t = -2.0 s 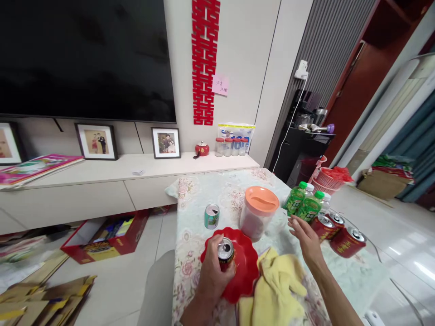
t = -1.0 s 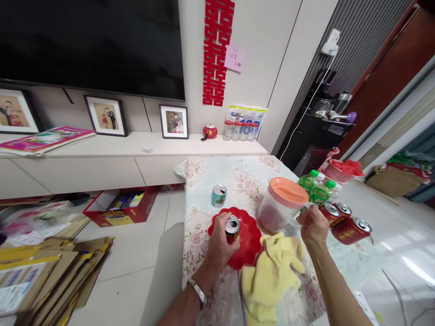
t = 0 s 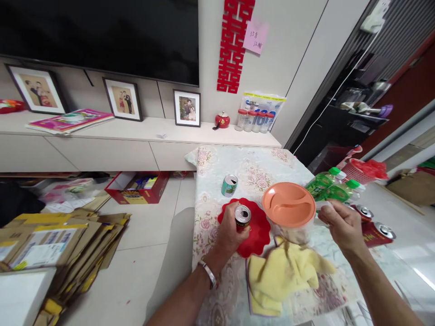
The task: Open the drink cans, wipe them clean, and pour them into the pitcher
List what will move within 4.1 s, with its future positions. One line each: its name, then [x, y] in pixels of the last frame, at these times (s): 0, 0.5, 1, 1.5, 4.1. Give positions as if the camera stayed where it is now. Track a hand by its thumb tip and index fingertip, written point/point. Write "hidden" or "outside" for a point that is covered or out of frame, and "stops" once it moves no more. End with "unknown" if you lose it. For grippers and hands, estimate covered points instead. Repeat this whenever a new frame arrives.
clear plastic pitcher with orange lid: [290, 214] [281, 217] [277, 216] [278, 216] [278, 212]
right hand: [320, 206]/[326, 219] [304, 208]/[315, 220] [299, 206]/[313, 219] [294, 206]/[312, 216] [286, 203]/[301, 205]

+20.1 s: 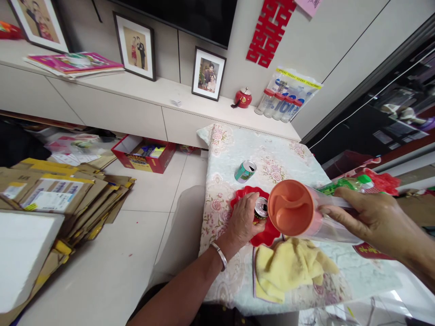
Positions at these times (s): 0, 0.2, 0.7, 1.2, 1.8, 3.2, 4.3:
clear plastic pitcher with orange lid: [309, 213] [309, 213] [309, 213] [309, 214] [308, 212] [326, 189] [305, 187]
right hand: [322, 210]/[340, 213] [323, 210]/[343, 214] [323, 211]/[343, 214] [324, 211]/[341, 214] [323, 212]/[342, 215] [401, 187]/[378, 203] [345, 192]/[330, 198]

